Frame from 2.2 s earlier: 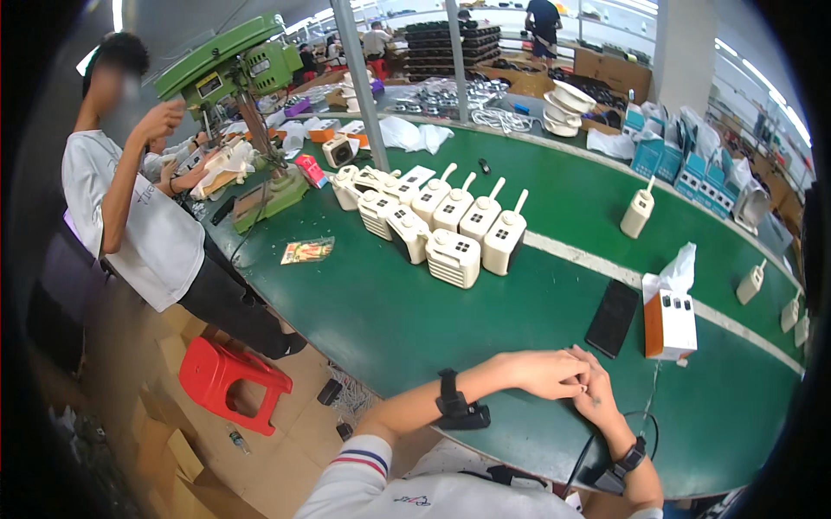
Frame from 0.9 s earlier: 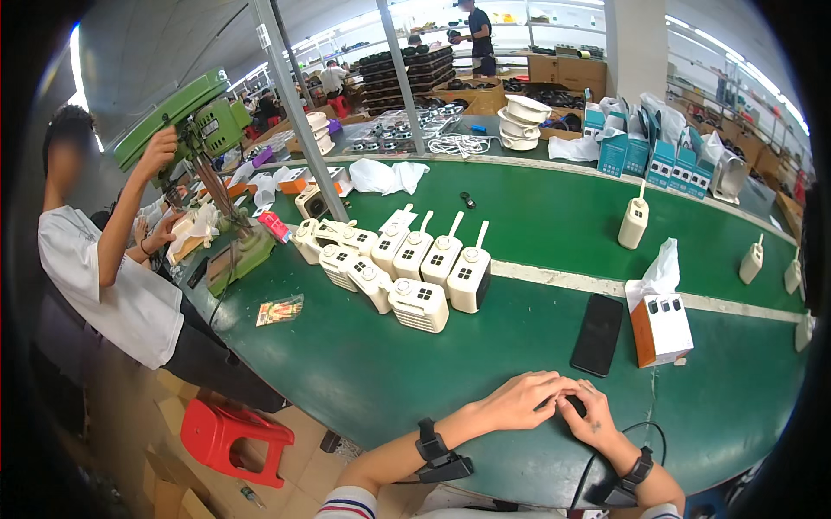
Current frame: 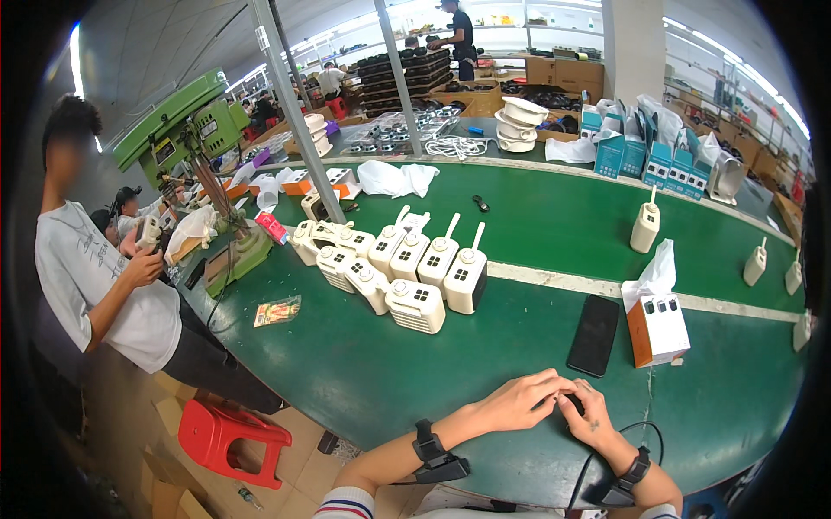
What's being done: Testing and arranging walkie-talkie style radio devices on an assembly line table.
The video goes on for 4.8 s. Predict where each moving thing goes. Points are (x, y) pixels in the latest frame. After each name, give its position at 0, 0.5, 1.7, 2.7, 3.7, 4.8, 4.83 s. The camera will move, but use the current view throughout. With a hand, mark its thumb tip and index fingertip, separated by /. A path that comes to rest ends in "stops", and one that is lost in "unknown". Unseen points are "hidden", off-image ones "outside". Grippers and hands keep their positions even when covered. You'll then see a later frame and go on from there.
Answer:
cream radio with strap: (149, 235) (149, 235) (149, 235) (346, 376) (503, 450) (523, 451) (522, 450)
left hand: (553, 400)/(575, 386) (553, 402)/(574, 388) (548, 402)/(568, 387) (357, 384)/(343, 348) (519, 446)/(527, 409) (516, 449)/(512, 414) (516, 448)/(512, 415)
right hand: (561, 401)/(558, 393) (560, 401)/(557, 394) (567, 397)/(562, 390) (565, 391)/(559, 385) (545, 434)/(537, 404) (527, 450)/(526, 408) (527, 450)/(526, 409)

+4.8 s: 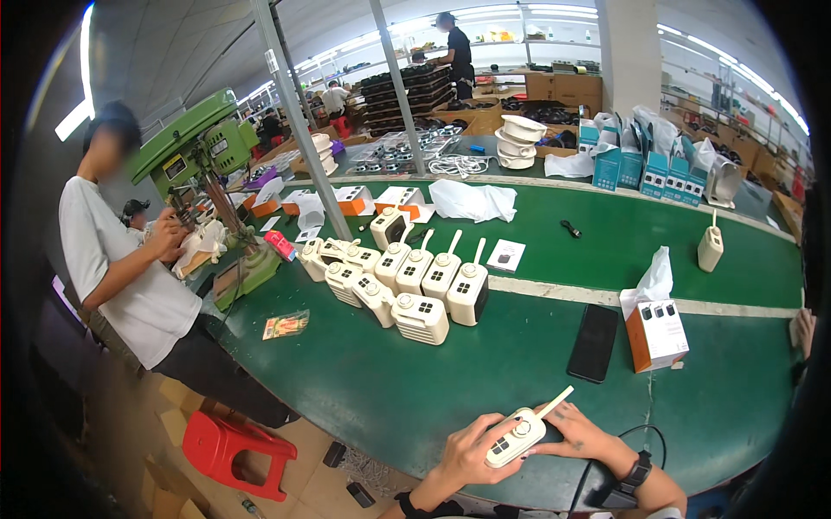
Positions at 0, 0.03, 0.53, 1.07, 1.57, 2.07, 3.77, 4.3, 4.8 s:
cream radio with strap: hidden hidden hidden hidden hidden (120, 235) (120, 235) (120, 235) (287, 360)
right hand: (529, 455)/(528, 415) (530, 455)/(529, 415) (529, 454)/(530, 415) (528, 455)/(531, 415) (529, 454)/(532, 416) (529, 454)/(532, 415) (531, 457)/(532, 416) (525, 474)/(552, 390) (525, 476)/(549, 394)

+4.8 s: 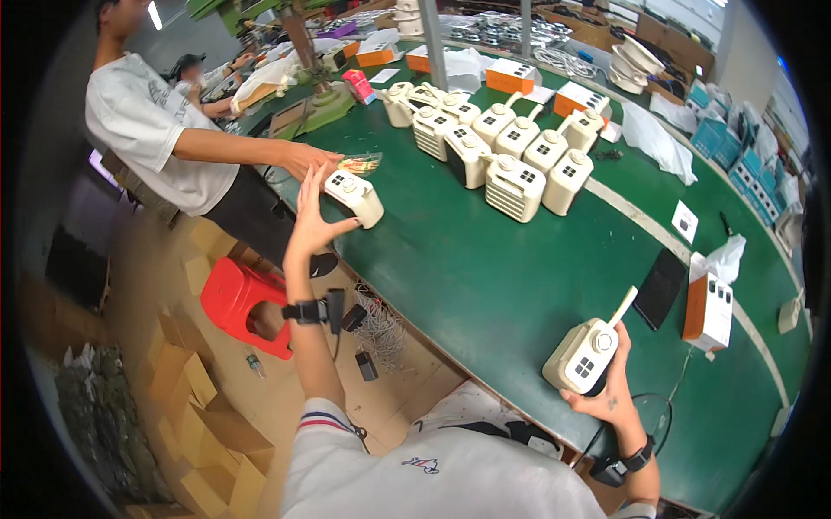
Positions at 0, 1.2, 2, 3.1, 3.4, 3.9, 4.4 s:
cream radio with strap: (355, 199) (535, 295) (596, 321) (652, 286) (642, 297) (613, 314) (607, 318)
left hand: (358, 222)/(331, 169) (504, 306)/(506, 257) (548, 354)/(552, 296) (543, 355)/(563, 312) stops
right hand: (563, 396)/(615, 318) (556, 392)/(609, 345) (564, 396)/(583, 376) stops

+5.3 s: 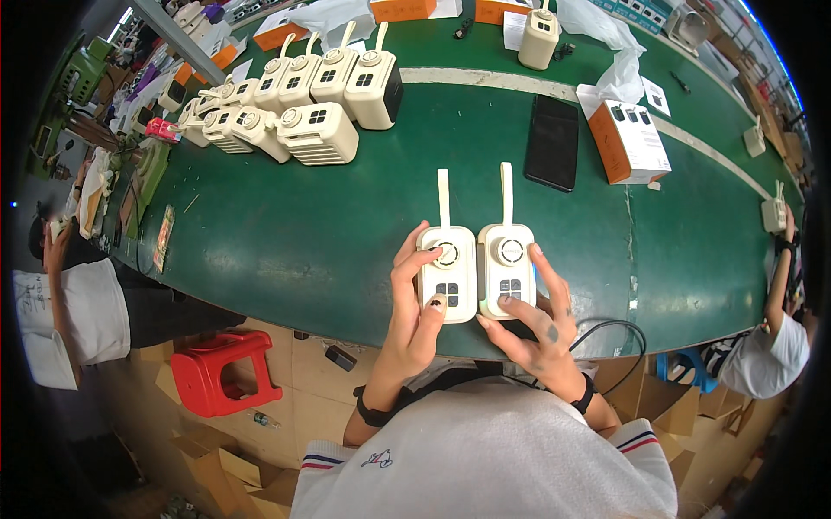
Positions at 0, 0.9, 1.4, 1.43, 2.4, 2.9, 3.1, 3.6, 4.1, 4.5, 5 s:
cream radio with strap: (506, 271) (507, 271) (505, 271) (506, 271) (506, 269) (504, 270) (504, 268) (503, 270) (506, 252) (507, 229) (499, 191)
left hand: (436, 304)/(435, 247) (438, 288)/(415, 228) (452, 285)/(415, 218) (452, 285)/(415, 217) (445, 297)/(412, 222) (445, 300)/(417, 227) stops
right hand: (483, 321)/(503, 297) (483, 314)/(502, 282) (484, 315)/(515, 286) (484, 315)/(515, 286) (484, 315)/(503, 296) (481, 319)/(504, 299) (480, 317)/(511, 298) (482, 318)/(512, 298) (487, 301)/(517, 279) (502, 280)/(518, 250) (507, 234)/(521, 204)

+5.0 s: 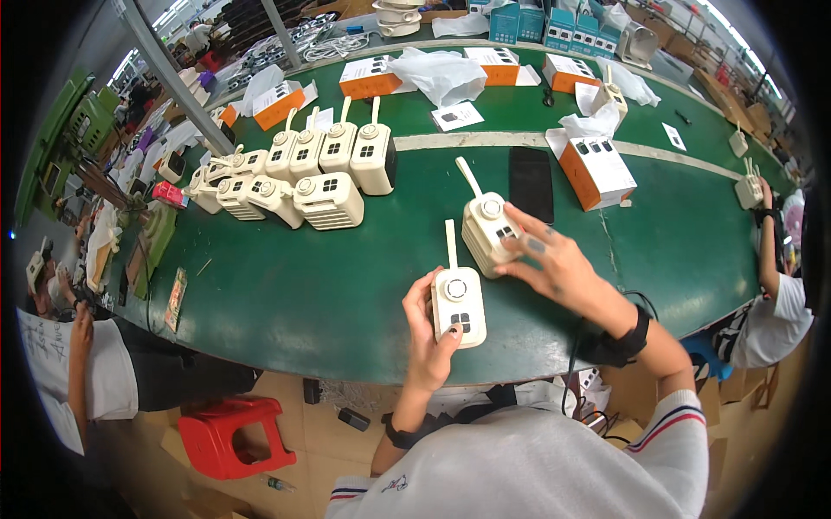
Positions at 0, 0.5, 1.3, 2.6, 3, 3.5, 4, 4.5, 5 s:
cream radio with strap: (491, 235) (447, 187) (447, 185) (446, 185) (447, 185) (448, 185) (446, 187) (411, 170) (411, 170)
cream radio with strap: (35, 269) (35, 269) (35, 269) (35, 269) (35, 269) (35, 269) (35, 269) (35, 269) (253, 324)
right hand: (503, 271)/(511, 243) (451, 217)/(459, 190) (454, 217)/(456, 190) (452, 216)/(455, 188) (453, 216)/(455, 189) (452, 216)/(455, 188) (450, 217)/(449, 186) (489, 253)/(481, 202) (463, 353)/(455, 320)

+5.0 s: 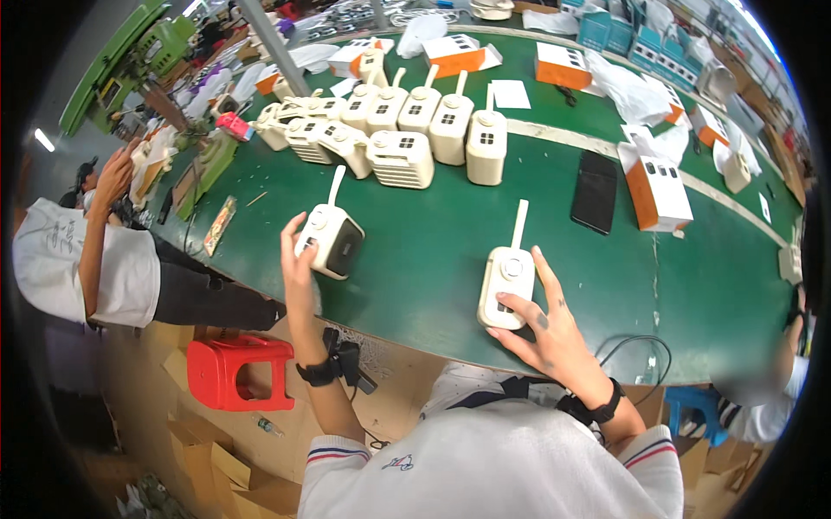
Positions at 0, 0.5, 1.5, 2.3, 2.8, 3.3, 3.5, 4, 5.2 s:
cream radio with strap: (506, 288) (529, 295) (538, 295) (539, 294) (539, 293) (538, 294) (537, 291) (543, 288) (502, 80)
cream radio with strap: (330, 241) (480, 288) (491, 292) (491, 291) (491, 292) (490, 292) (489, 289) (490, 295) (500, 260)
left hand: (312, 243)/(303, 214) (470, 309)/(461, 256) (484, 318)/(464, 258) (485, 318)/(464, 257) (483, 317)/(465, 258) (484, 318)/(463, 257) (483, 316)/(462, 254) (483, 320)/(465, 260) (498, 287)/(484, 242)
right hand: (498, 333)/(500, 297) (515, 342)/(523, 314) (522, 344)/(533, 319) (521, 342)/(535, 318) (521, 341)/(535, 319) (521, 341)/(536, 317) (521, 340)/(537, 316) (540, 332)/(521, 272) (494, 86)/(489, 74)

